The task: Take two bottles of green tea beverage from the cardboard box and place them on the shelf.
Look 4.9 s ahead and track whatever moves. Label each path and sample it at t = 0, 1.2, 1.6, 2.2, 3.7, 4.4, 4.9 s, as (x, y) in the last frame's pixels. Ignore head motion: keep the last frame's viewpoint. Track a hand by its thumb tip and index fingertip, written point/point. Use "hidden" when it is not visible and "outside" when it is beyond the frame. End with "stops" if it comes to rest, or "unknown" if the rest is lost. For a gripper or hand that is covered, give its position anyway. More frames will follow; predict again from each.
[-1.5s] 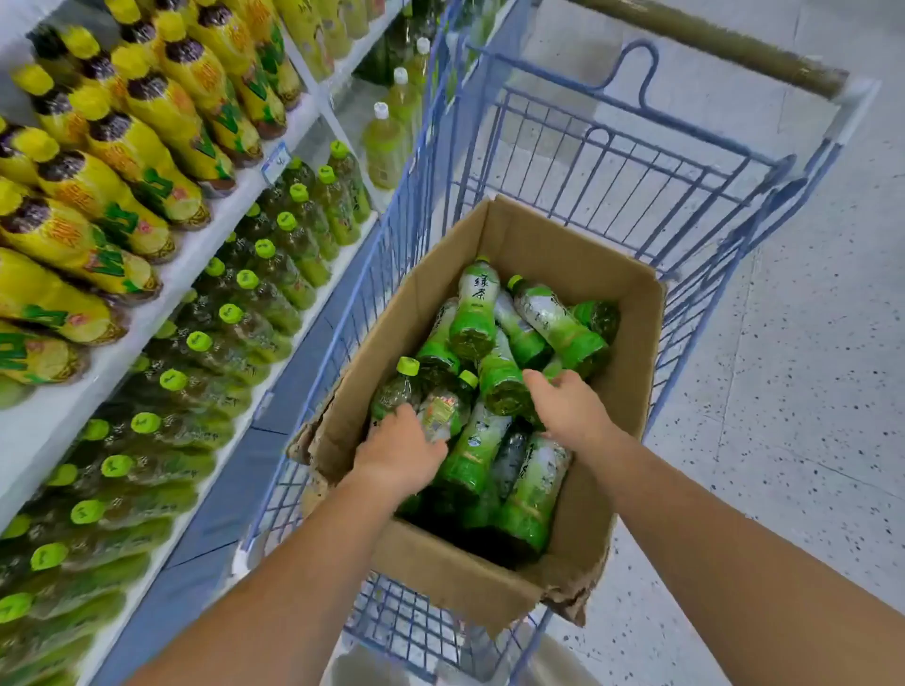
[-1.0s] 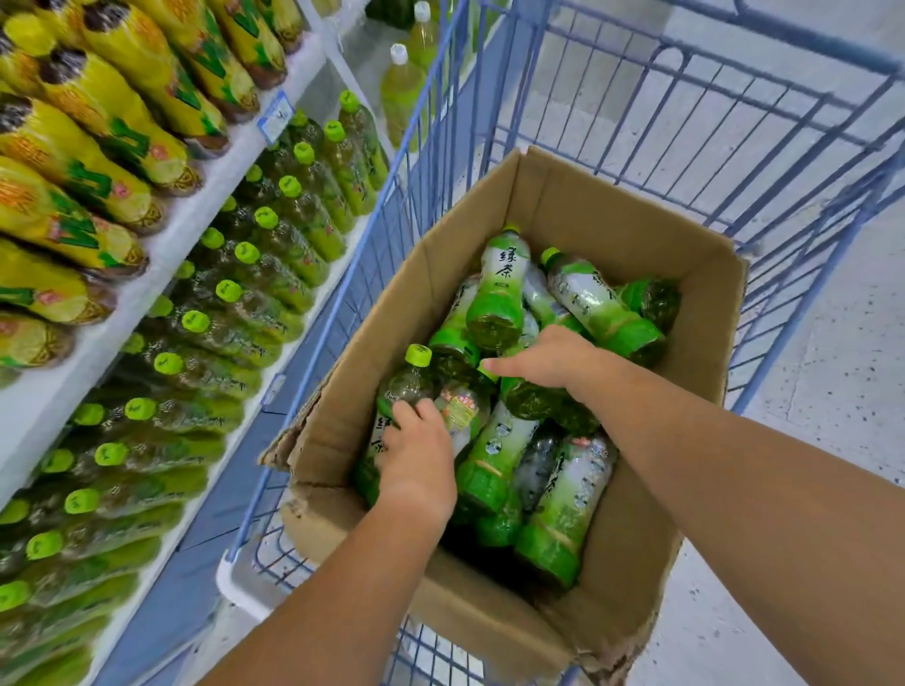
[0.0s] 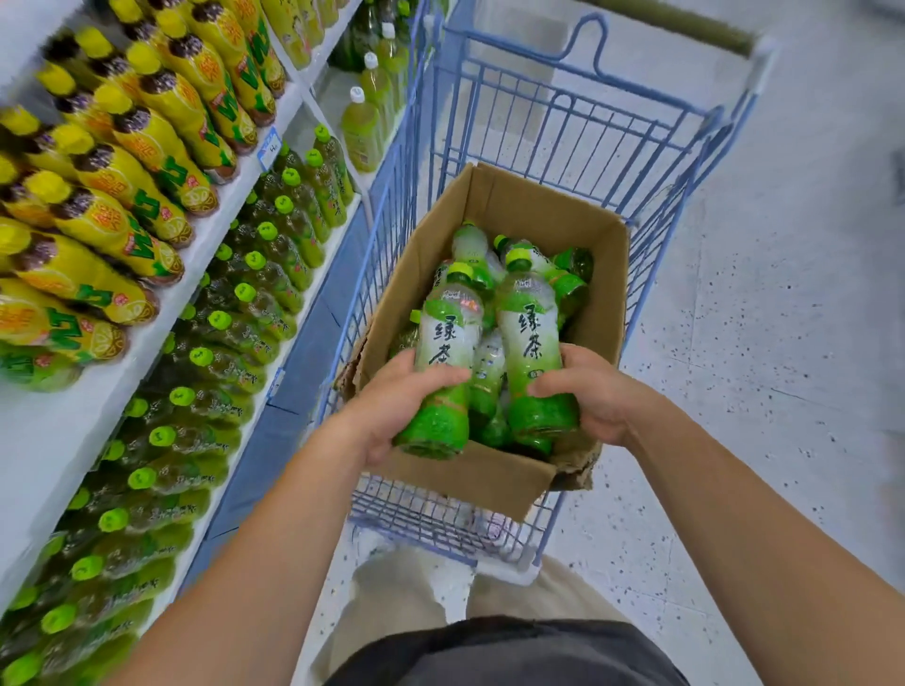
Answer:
green tea bottle: (444, 361) outside outside outside outside outside outside
green tea bottle: (532, 347) outside outside outside outside outside outside
left hand: (464, 377)/(457, 360) outside outside outside outside outside outside
right hand: (521, 402)/(508, 371) outside outside outside outside outside outside

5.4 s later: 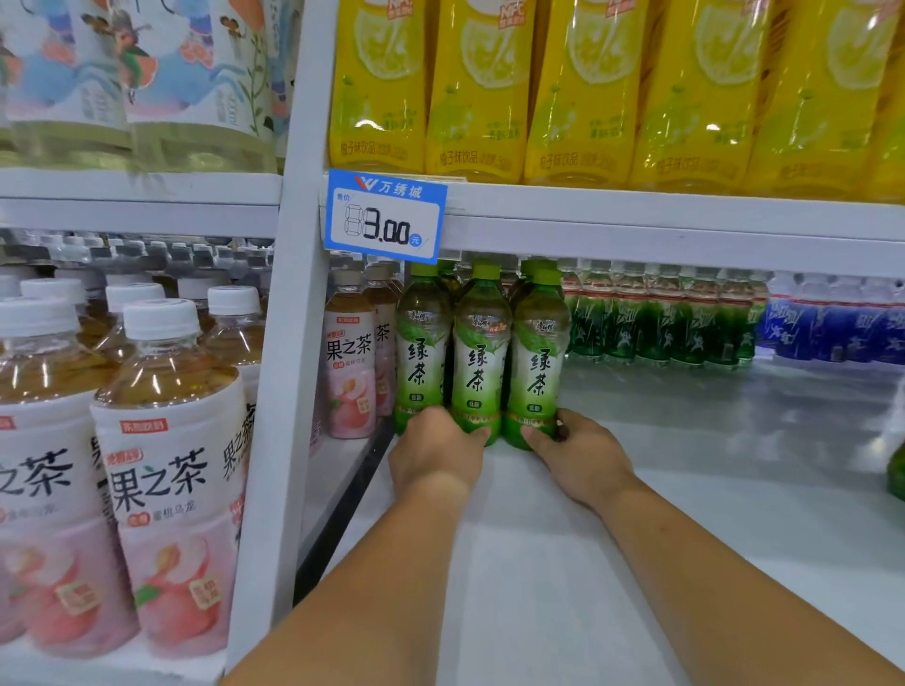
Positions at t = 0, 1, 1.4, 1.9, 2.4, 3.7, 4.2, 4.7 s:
green tea bottle: (481, 354) (498, 365) stops
green tea bottle: (537, 356) (561, 369) stops
left hand: (489, 425)/(463, 441) (512, 470)/(478, 452) (591, 602)/(567, 610) unknown
right hand: (526, 422)/(538, 421) (603, 526)/(599, 503) outside unknown

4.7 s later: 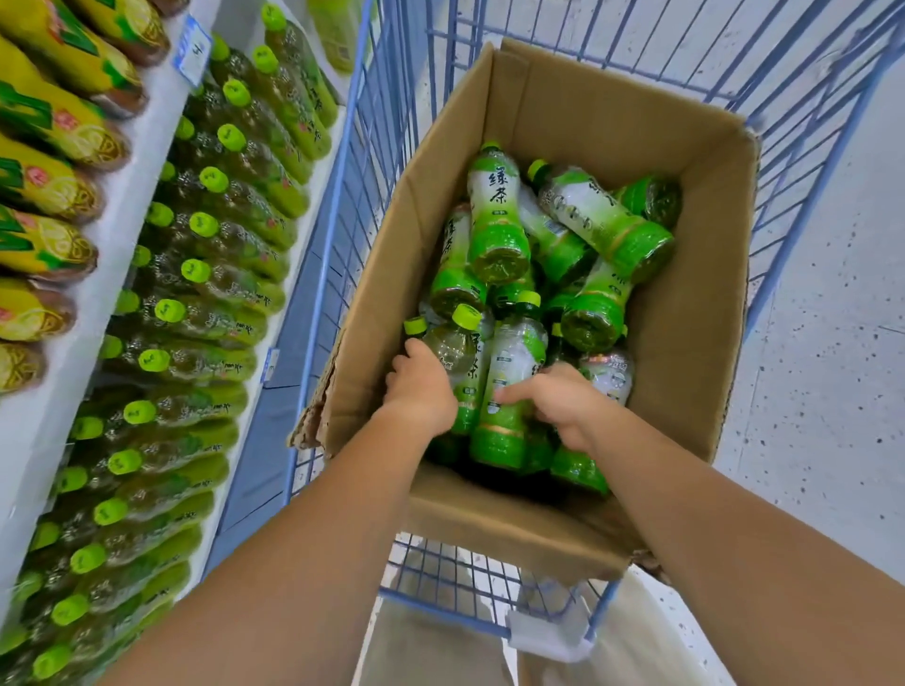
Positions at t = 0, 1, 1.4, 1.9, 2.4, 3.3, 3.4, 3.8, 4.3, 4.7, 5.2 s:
green tea bottle: (443, 362) (455, 377) (366, 492) outside hidden outside outside outside outside outside outside
green tea bottle: (509, 382) (599, 412) (600, 488) outside outside outside outside outside outside outside outside
left hand: (440, 391)/(407, 344) (486, 408)/(474, 387) (442, 501)/(425, 443) outside outside outside outside outside outside outside outside
right hand: (484, 395)/(519, 385) (547, 430)/(579, 397) (536, 489)/(571, 442) outside/(306, 666) outside outside outside outside outside outside outside

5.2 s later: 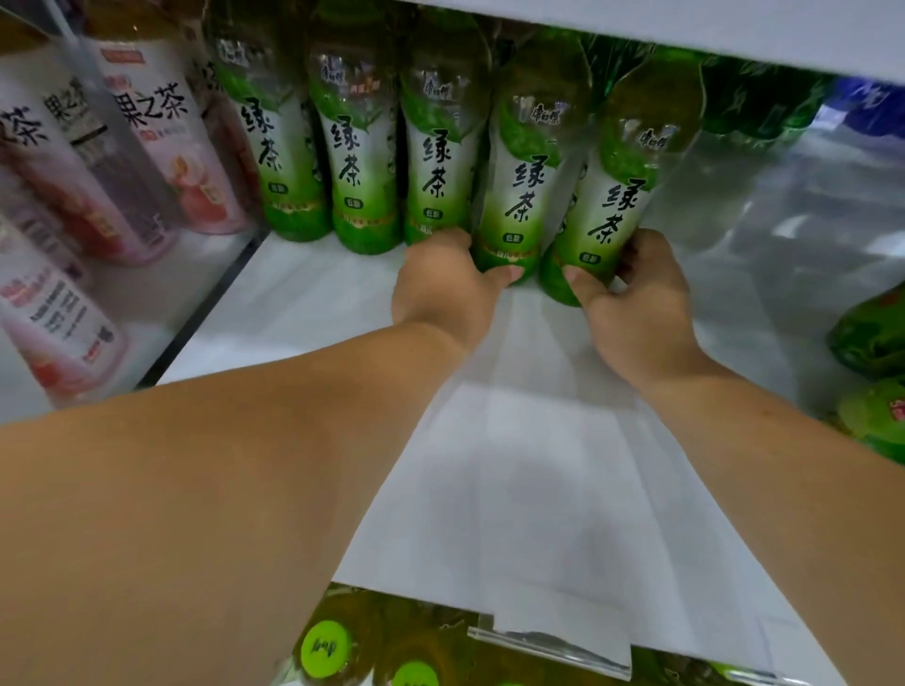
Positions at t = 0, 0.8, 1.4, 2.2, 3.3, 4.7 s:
green tea bottle: (527, 163) (530, 153) (522, 197) stops
green tea bottle: (624, 181) (616, 168) (615, 183) (589, 239) stops
left hand: (519, 265)/(480, 272) (509, 254)/(480, 257) (490, 269)/(478, 260) (386, 522)/(388, 448) unknown
right hand: (571, 266)/(604, 241) (567, 261)/(589, 242) (567, 263)/(604, 251) (601, 602)/(602, 543) unknown

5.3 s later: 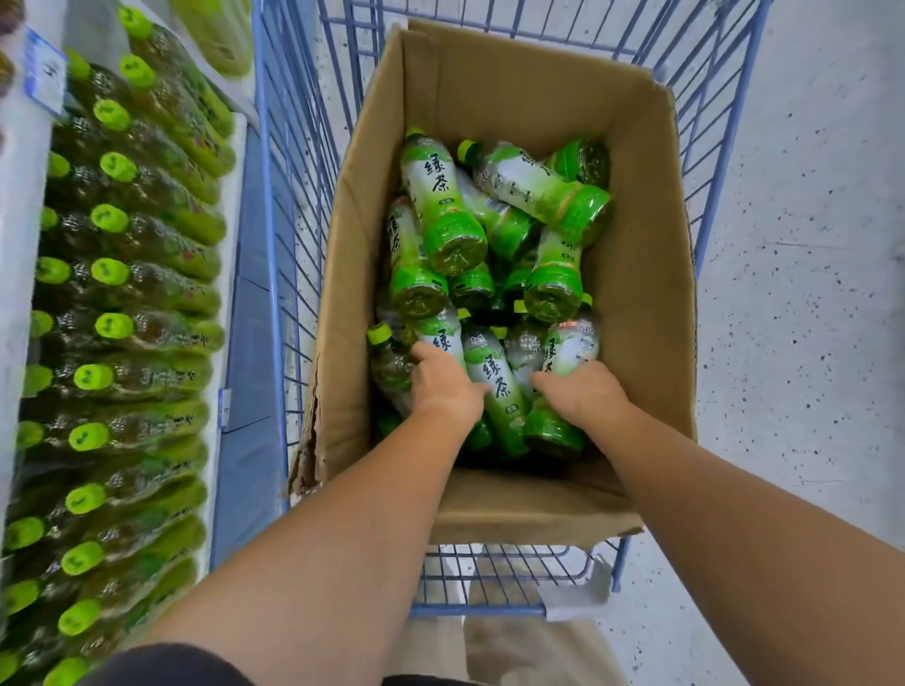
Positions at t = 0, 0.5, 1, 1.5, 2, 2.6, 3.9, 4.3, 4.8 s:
green tea bottle: (445, 361) (442, 381) (450, 406) (464, 405) outside hidden outside outside outside
green tea bottle: (564, 379) (557, 405) (603, 415) (680, 437) outside hidden outside outside outside
left hand: (485, 382)/(430, 359) (489, 379)/(437, 374) (501, 394)/(452, 397) (509, 426)/(455, 376) outside/(396, 645) outside outside outside outside
right hand: (530, 374)/(563, 391) (522, 396)/(525, 400) (561, 394)/(565, 409) (617, 440)/(617, 426) (618, 632)/(625, 590) outside outside outside outside

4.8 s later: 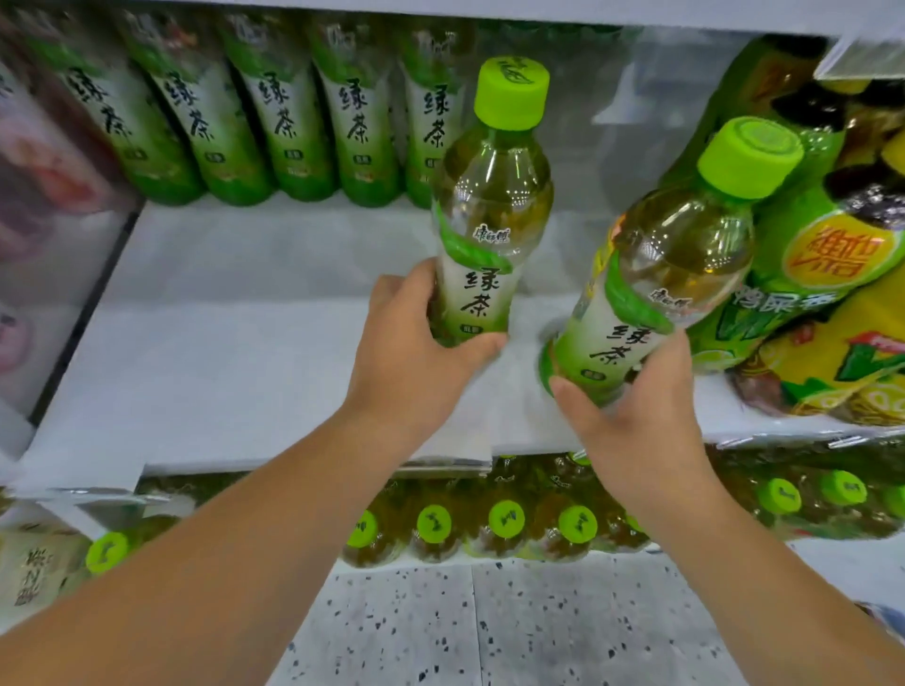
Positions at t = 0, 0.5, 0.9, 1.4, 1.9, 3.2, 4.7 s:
green tea bottle: (486, 212) (513, 138) (516, 114) (509, 100) (503, 95) (511, 176) (511, 176)
green tea bottle: (660, 276) (607, 146) (601, 120) (601, 107) (595, 100) (572, 153) hidden
left hand: (507, 335)/(467, 275) (519, 220)/(474, 187) (526, 198)/(477, 178) (518, 206)/(474, 184) (514, 206)/(473, 185) (490, 242)/(450, 219) unknown
right hand: (550, 371)/(614, 311) (546, 239)/(586, 204) (553, 207)/(589, 174) (547, 204)/(589, 164) (546, 196)/(575, 164) (563, 257)/(584, 230) unknown

